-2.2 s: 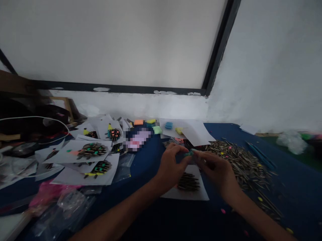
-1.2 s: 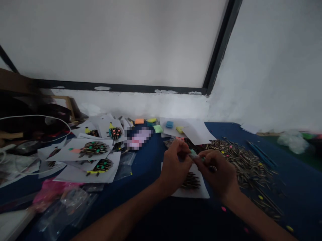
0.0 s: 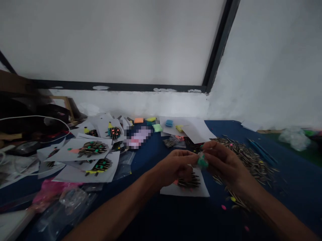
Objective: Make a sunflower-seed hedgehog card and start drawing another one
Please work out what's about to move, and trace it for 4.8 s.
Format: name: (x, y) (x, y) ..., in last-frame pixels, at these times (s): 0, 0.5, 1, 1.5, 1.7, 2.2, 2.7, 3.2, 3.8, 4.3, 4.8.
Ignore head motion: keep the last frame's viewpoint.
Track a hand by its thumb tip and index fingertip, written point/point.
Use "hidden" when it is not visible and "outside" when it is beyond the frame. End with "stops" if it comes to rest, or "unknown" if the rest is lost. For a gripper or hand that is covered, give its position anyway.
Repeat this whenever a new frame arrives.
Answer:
green clay in clear plastic wrapper: (202, 161) (197, 159) (199, 166) (192, 152) (193, 152) (190, 153) (189, 154) (179, 148) (186, 151) (179, 149) (180, 152)
left hand: (201, 156)/(197, 160) (197, 151)/(190, 157) (204, 157)/(197, 161) (192, 145)/(188, 150) (196, 150)/(191, 149) (197, 155)/(189, 152) (194, 154)/(185, 150) (180, 147)/(176, 145) (191, 154)/(184, 150) (181, 148)/(174, 146) (182, 151)/(176, 148)
right hand: (203, 153)/(204, 151) (199, 153)/(204, 152) (196, 155)/(198, 157) (199, 156)/(197, 152) (199, 155)/(199, 155) (198, 160)/(195, 158) (205, 156)/(205, 157) (200, 154)/(199, 156) (197, 154)/(194, 155) (196, 155)/(193, 154) (191, 161)/(192, 162)

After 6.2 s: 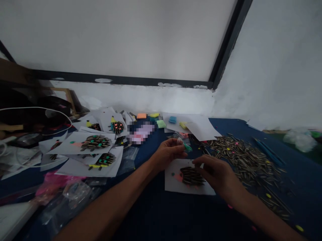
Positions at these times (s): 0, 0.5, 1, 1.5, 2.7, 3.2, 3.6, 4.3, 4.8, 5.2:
green clay in clear plastic wrapper: (186, 147) (187, 146) (187, 147) (194, 154) (196, 154) (198, 157) (198, 154) (188, 147) (189, 149) (188, 152)
left hand: (188, 147)/(181, 144) (188, 147)/(182, 143) (188, 146)/(182, 143) (199, 154)/(191, 152) (202, 155)/(191, 151) (202, 157)/(193, 155) (204, 156)/(189, 151) (193, 148)/(183, 145) (192, 149)/(185, 146) (189, 145)/(184, 143)
right hand: (196, 166)/(193, 168) (194, 169)/(190, 170) (194, 168)/(188, 168) (199, 161)/(196, 156) (204, 157)/(200, 157) (206, 161)/(201, 159) (210, 153)/(207, 152) (207, 154)/(204, 154) (204, 155)/(208, 162) (202, 157)/(202, 158)

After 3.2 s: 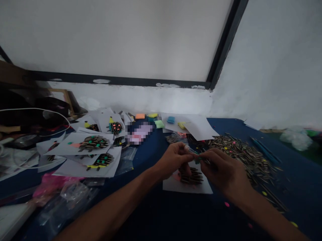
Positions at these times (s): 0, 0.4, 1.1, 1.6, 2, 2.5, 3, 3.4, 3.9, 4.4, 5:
green clay in clear plastic wrapper: (195, 156) (195, 154) (185, 147) (187, 149) (185, 151) (197, 153) (196, 152) (196, 152) (192, 148) (190, 145) (191, 149)
left hand: (199, 156)/(190, 154) (200, 155)/(187, 150) (190, 147)/(180, 145) (190, 148)/(182, 145) (187, 145)/(181, 142) (197, 156)/(198, 154) (202, 157)/(201, 159) (204, 158)/(202, 162) (196, 146)/(193, 149) (192, 142)/(188, 145) (196, 146)/(190, 149)
right hand: (203, 160)/(198, 158) (206, 152)/(204, 151) (204, 153)/(201, 154) (201, 154)/(205, 161) (199, 156)/(199, 157) (202, 154)/(202, 155) (201, 158)/(199, 157) (204, 160)/(200, 161) (212, 153)/(209, 155) (204, 153)/(206, 158) (197, 150)/(190, 149)

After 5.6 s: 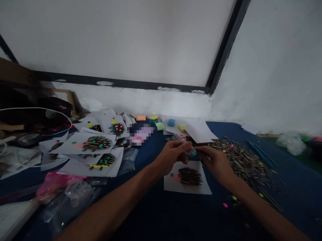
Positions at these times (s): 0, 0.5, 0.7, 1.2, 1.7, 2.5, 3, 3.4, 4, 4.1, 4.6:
green clay in clear plastic wrapper: (192, 152) (192, 152) (191, 152) (187, 150) (184, 148) (183, 148) (183, 147) (186, 146) (195, 152) (195, 152) (197, 154)
left hand: (194, 142)/(191, 151) (197, 146)/(192, 151) (193, 140)/(191, 152) (200, 147)/(198, 161) (185, 142)/(185, 145) (181, 142)/(183, 145) (181, 143)/(183, 144) (186, 146)/(186, 141) (199, 155)/(197, 139) (200, 157)/(196, 140) (199, 152)/(197, 143)
right hand: (200, 152)/(193, 150) (201, 151)/(195, 150) (201, 151)/(196, 150) (195, 156)/(193, 153) (202, 168)/(202, 170) (200, 171)/(196, 175) (200, 172)/(198, 179) (200, 162)/(198, 165) (199, 159)/(200, 164) (201, 158)/(202, 164) (199, 160)/(197, 162)

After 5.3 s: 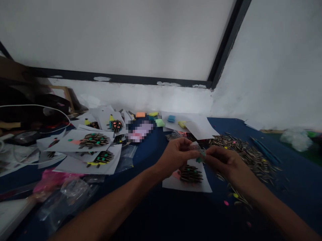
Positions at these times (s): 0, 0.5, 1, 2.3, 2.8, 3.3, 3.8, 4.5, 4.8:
green clay in clear plastic wrapper: (199, 153) (202, 155) (204, 157) (190, 144) (197, 149) (200, 148) (199, 148) (201, 149) (193, 144)
left hand: (208, 154)/(195, 150) (206, 153)/(200, 156) (210, 157)/(199, 155) (188, 138)/(190, 144) (199, 149)/(199, 152) (207, 156)/(206, 163) (210, 158)/(207, 164) (210, 157)/(204, 163) (197, 144)/(194, 148)
right hand: (201, 156)/(203, 160) (204, 153)/(206, 158) (203, 154)/(206, 160) (209, 187)/(208, 193) (204, 163)/(205, 167) (206, 161)/(202, 155) (206, 160)/(201, 157) (209, 159)/(210, 163) (220, 148)/(217, 147)

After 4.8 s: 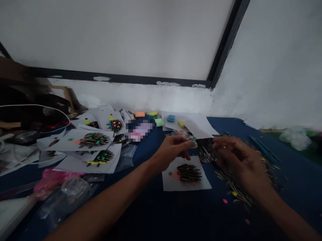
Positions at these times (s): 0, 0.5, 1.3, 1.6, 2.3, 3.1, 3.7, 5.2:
green clay in clear plastic wrapper: (192, 143) (178, 136) (180, 137) (181, 137) (182, 138) (183, 139) (183, 139) (178, 138)
left hand: (196, 143)/(194, 147) (179, 135)/(176, 139) (178, 131)/(177, 141) (180, 132)/(177, 141) (181, 132)/(178, 142) (182, 133)/(180, 143) (183, 133)/(180, 143) (181, 144)/(183, 146)
right hand: (219, 147)/(216, 146) (200, 160)/(205, 169) (195, 170)/(192, 173) (193, 171)/(188, 173) (194, 170)/(189, 172) (192, 171)/(186, 170) (191, 172)/(186, 174) (203, 160)/(205, 167)

